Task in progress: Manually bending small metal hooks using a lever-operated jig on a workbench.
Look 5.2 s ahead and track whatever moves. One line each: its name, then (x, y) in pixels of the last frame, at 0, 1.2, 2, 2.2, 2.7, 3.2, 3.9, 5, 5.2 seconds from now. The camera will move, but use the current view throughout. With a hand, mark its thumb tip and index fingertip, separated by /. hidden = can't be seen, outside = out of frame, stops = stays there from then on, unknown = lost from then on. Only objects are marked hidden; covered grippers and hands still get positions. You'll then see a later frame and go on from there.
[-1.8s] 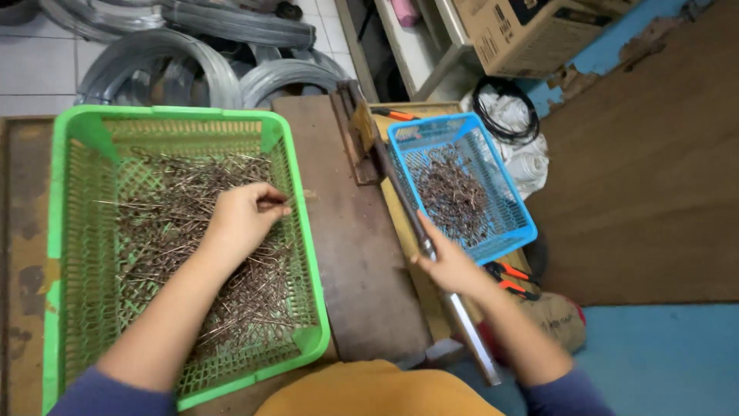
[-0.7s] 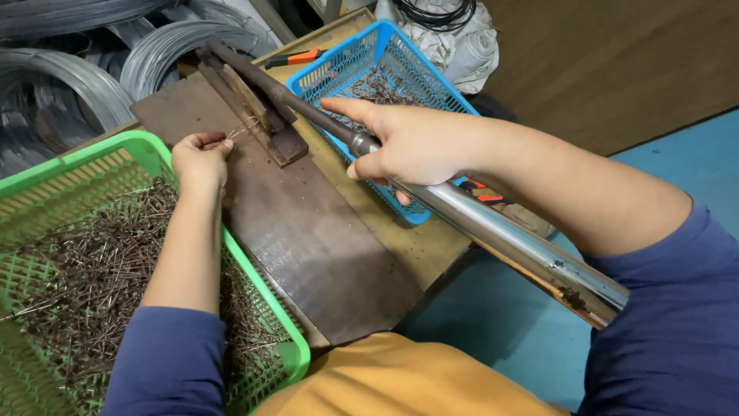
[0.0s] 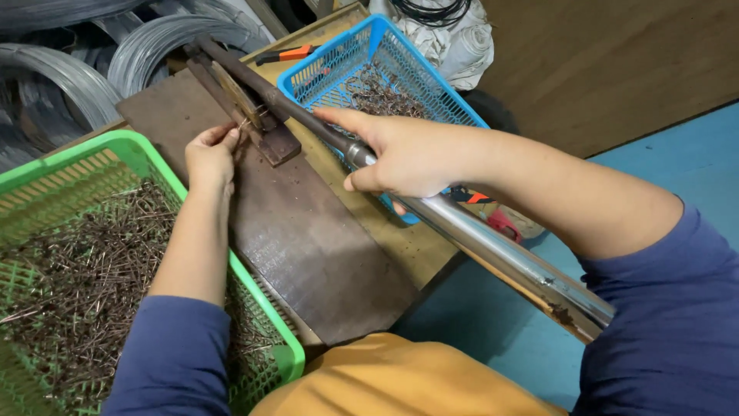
long steel jig lever: (360, 156) (368, 227) (374, 218) (369, 224) (363, 229) (359, 226) (354, 221) stops
copper-colored looped wire hook: (249, 120) (260, 114) (262, 112) (266, 110) (265, 110) (255, 115) stops
left hand: (237, 129)/(233, 123) (251, 122)/(240, 118) (251, 120)/(241, 112) (252, 120)/(243, 112) (252, 121)/(242, 113) (375, 170)/(366, 128) (389, 184)/(383, 148) stops
right hand: (352, 184)/(315, 109) (358, 242)/(341, 187) (373, 231)/(352, 184) (355, 241)/(338, 183) (353, 247)/(336, 189) (346, 238)/(348, 206) (349, 231)/(352, 222) (349, 231)/(355, 235) (339, 225)/(349, 219)

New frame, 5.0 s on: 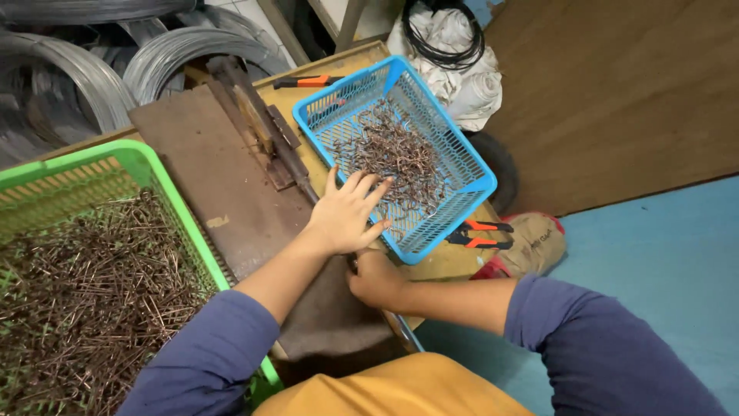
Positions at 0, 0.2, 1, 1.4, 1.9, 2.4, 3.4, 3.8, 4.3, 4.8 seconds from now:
long steel jig lever: (348, 252) (349, 257) (355, 264) (374, 240) (375, 241) (356, 260) (356, 261) (362, 254) (366, 248) (366, 248)
copper-colored looped wire hook: (264, 146) (264, 146) (263, 149) (267, 154) (244, 205) (234, 219) hidden hidden hidden hidden
left hand: (389, 223)/(388, 182) (393, 228)/(388, 184) (254, 151)/(250, 147) (252, 155)/(258, 150) (229, 209)/(243, 200) (224, 225)/(234, 206) (227, 309)/(159, 261) (81, 329)/(8, 300) (156, 287)/(120, 256) (158, 298)/(153, 275)
right hand: (344, 267)/(350, 270) (335, 260)/(345, 253) (348, 275)/(336, 225) (366, 261)/(349, 196) (365, 261)/(349, 195) (346, 269)/(343, 222) (350, 268)/(343, 223) (353, 263)/(346, 219) stops

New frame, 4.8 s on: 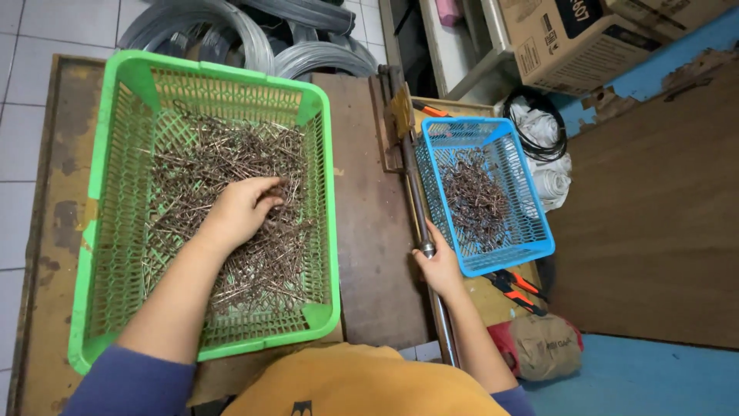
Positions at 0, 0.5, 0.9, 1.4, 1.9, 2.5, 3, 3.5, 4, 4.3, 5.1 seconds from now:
long steel jig lever: (428, 248) (428, 250) (428, 249) (428, 250) (427, 248) (427, 249) (426, 252) (434, 250) (489, 195) (488, 195) (441, 238)
copper-colored looped wire hook: hidden (261, 193) (249, 164) (251, 167) (246, 177) (241, 158) (260, 158) (346, 152) (378, 133) (388, 132) (401, 129)
left hand: (279, 201)/(282, 184) (266, 198)/(271, 192) (245, 173)/(247, 159) (252, 186)/(249, 166) (243, 180)/(241, 164) (244, 175)/(241, 161) (257, 183)/(248, 159) (330, 166)/(334, 152) (366, 148)/(371, 140) (381, 141)/(384, 132) (388, 135)/(378, 118)
right hand: (414, 252)/(425, 221) (416, 253)/(425, 224) (415, 251)/(424, 223) (413, 252)/(424, 223) (414, 255)/(425, 225) (414, 254)/(425, 224) (411, 254)/(427, 215) (423, 260)/(434, 213) (483, 205)/(478, 164) (481, 207)/(476, 167) (431, 248)/(437, 203)

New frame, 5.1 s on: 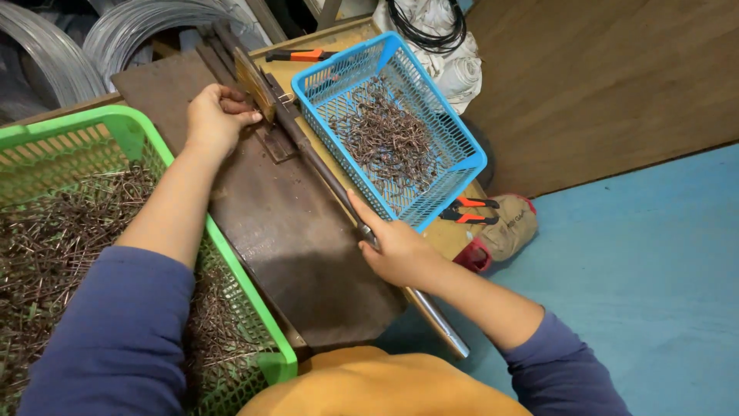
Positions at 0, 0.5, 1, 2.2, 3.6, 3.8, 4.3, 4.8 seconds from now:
long steel jig lever: (368, 233) (366, 235) (362, 231) (360, 228) (360, 230) (358, 231) (378, 214) (364, 232)
copper-colored looped wire hook: (274, 104) (274, 103) (268, 106) (268, 106) (263, 109) (259, 109) (262, 119) (241, 183)
left hand: (262, 115)/(240, 99) (263, 117)/(238, 92) (400, 204)/(394, 156) (400, 197)/(400, 157) (252, 113)/(245, 111) (253, 108)/(244, 106) (251, 111)/(252, 119) (234, 187)/(237, 183)
right hand: (362, 251)/(347, 193) (359, 249)/(347, 195) (357, 244)/(364, 223) (351, 233)/(359, 233) (348, 240)/(345, 192) (347, 243)/(342, 194) (364, 233)/(355, 174) (352, 242)/(346, 193)

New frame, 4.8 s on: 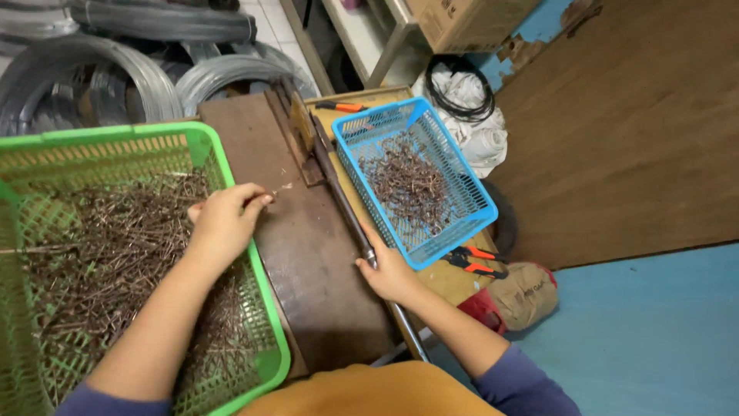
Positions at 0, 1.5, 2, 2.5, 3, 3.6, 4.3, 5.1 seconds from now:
left hand: (267, 198)/(270, 197) (235, 242)/(219, 251) (255, 219)/(199, 160) (218, 293)/(171, 252) (192, 284)/(193, 266) (119, 268)/(112, 243) (117, 259)/(107, 230) (148, 266)/(133, 237)

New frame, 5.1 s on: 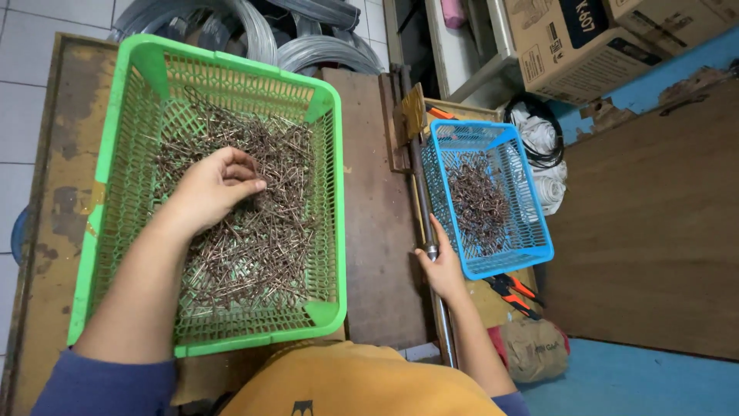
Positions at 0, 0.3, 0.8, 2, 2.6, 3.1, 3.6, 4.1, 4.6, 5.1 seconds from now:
copper-colored looped wire hook: hidden hidden hidden hidden (253, 200) (239, 203) (233, 204) (233, 207) (279, 164) (362, 138)
left hand: (261, 188)/(254, 160) (255, 183)/(257, 162) (243, 187)/(247, 179) (214, 228)/(210, 231) (251, 220)/(243, 198) (234, 207)/(231, 197) (227, 211)/(222, 199) (227, 212)/(216, 204) (258, 170)/(256, 154) (340, 144)/(345, 135)

